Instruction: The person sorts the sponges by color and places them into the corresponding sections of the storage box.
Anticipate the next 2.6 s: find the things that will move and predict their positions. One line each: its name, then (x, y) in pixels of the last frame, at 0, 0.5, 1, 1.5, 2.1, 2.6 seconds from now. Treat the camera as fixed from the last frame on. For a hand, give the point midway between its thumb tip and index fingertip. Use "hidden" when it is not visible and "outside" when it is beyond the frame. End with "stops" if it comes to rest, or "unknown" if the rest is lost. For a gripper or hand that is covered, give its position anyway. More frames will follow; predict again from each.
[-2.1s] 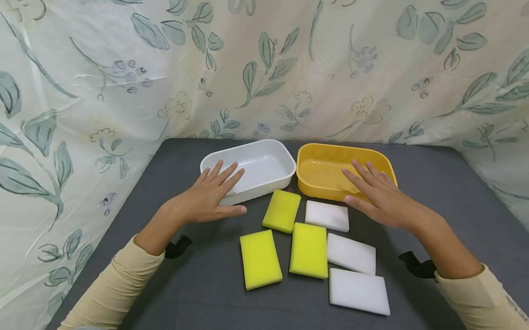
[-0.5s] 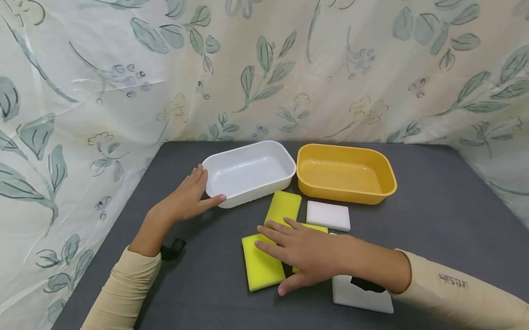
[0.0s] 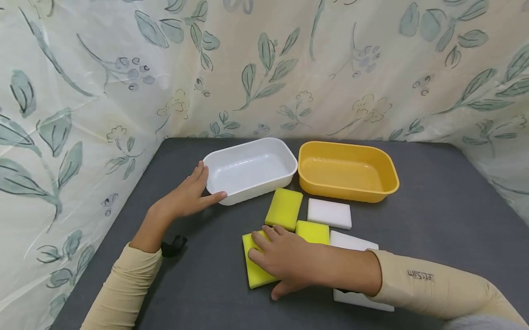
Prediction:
yellow sponge: (259, 261) (261, 263) (262, 247) (265, 203) (255, 185) (246, 182)
right hand: (265, 278) (264, 268) (266, 252) (267, 210) (255, 190) (247, 186)

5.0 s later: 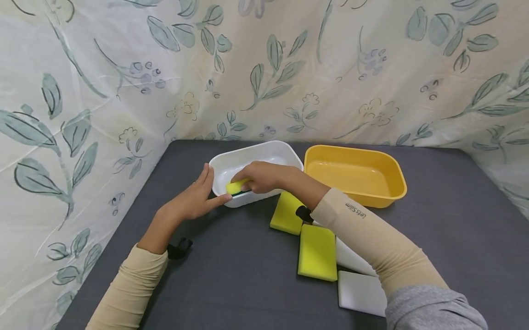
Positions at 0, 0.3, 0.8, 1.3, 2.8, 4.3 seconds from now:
right hand: (238, 188) (236, 188) (240, 192) (240, 191) (292, 215) (308, 264)

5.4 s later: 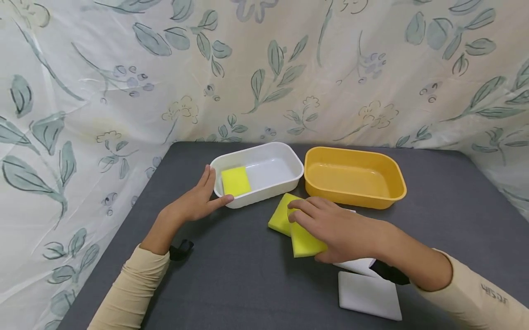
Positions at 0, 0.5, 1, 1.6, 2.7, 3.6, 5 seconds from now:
yellow sponge: (308, 235) (291, 215) (285, 201) (282, 198) (281, 198) (280, 196) (280, 193)
right hand: (304, 241) (289, 222) (284, 207) (280, 206) (279, 205) (279, 203) (280, 200)

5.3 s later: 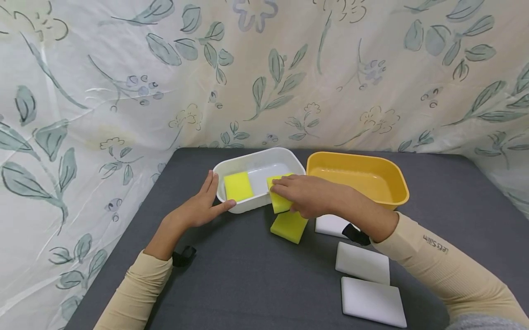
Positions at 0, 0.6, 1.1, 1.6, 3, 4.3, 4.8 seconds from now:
yellow sponge: (282, 194) (277, 188) (270, 187) (268, 186) stops
right hand: (283, 203) (281, 197) (277, 194) (274, 190) (272, 189) (270, 192) (274, 201)

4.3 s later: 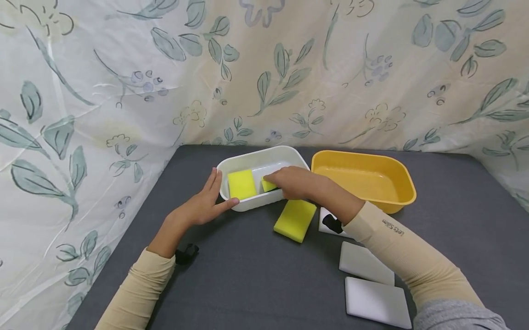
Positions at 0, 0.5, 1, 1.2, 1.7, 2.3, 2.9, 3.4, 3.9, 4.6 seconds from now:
right hand: (273, 190) (278, 199) (276, 197) (277, 196) (281, 200) (288, 224) (285, 230) (287, 232) (291, 231) (292, 228)

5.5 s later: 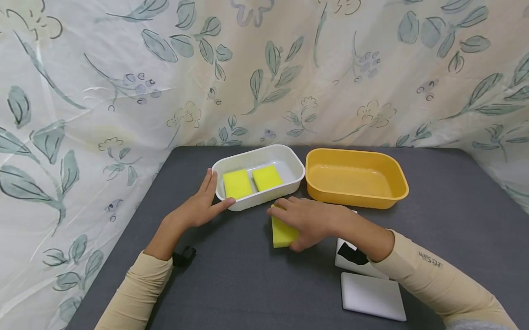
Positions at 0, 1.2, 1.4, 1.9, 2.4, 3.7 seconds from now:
yellow sponge: (286, 227) (290, 196) (293, 190) (296, 183) (296, 174) (292, 166)
right hand: (280, 230) (286, 202) (289, 196) (296, 187) (296, 184) (295, 181)

